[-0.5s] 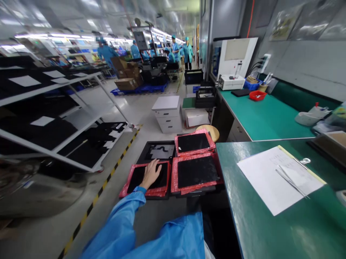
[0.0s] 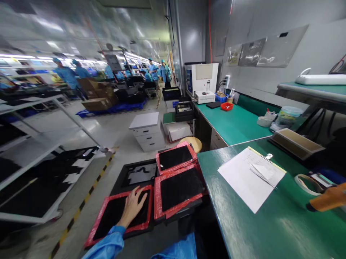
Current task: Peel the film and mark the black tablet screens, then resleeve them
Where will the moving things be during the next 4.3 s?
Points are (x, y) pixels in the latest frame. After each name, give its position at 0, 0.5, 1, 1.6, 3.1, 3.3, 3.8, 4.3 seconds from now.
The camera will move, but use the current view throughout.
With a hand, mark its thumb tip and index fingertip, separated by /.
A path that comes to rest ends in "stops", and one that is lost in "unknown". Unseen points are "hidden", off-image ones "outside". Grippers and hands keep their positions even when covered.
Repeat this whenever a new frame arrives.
black tablet: (123, 212) (196, 215) stops
pink bubble-wrap sleeve: (122, 217) (199, 213) stops
left hand: (144, 189)/(144, 189) (193, 189)/(194, 183) (261, 255)/(267, 251) outside/(269, 254) outside stops

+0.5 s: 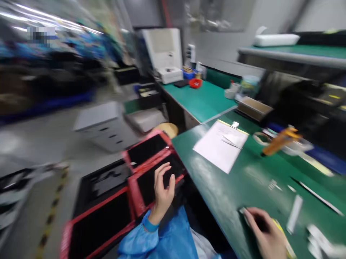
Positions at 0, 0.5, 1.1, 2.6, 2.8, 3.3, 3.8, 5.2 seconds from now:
black and white pen: (317, 196) (317, 196) (317, 196) (266, 222) (266, 222) (269, 223) (265, 223) (255, 203)
left hand: (172, 175)/(172, 170) (235, 204)/(239, 199) (238, 207)/(241, 200) (236, 206)/(244, 210) (237, 206)/(244, 210) (237, 206)/(244, 209) (237, 206)/(244, 209) (235, 204)/(241, 209)

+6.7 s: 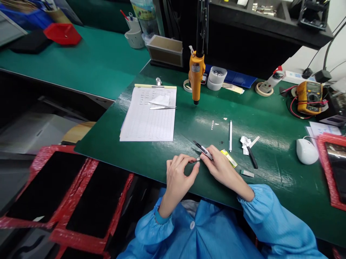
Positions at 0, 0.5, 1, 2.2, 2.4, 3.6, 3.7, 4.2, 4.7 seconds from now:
black and white pen: (204, 150) (206, 149) (200, 153) (202, 151) (200, 152) (207, 150) (206, 148) (225, 116) (223, 115)
right hand: (201, 154)/(205, 159) (198, 156)/(199, 155) (198, 157)/(201, 163) (198, 156)/(200, 161) (197, 158)/(200, 164) (195, 158)/(197, 148) (198, 155)/(199, 147) (219, 122)/(222, 115) (218, 122)/(220, 115)

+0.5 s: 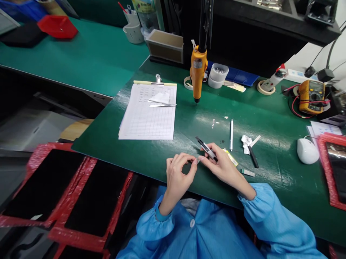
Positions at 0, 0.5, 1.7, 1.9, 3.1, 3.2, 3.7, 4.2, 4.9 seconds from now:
black and white pen: (207, 149) (201, 153) (202, 151) (201, 153) (208, 150) (208, 148) (226, 116) (224, 115) (223, 115)
right hand: (198, 156)/(200, 155) (199, 157)/(202, 163) (199, 156)/(201, 162) (198, 158)/(201, 164) (196, 158)/(198, 148) (199, 155)/(200, 147) (220, 121)/(223, 115) stops

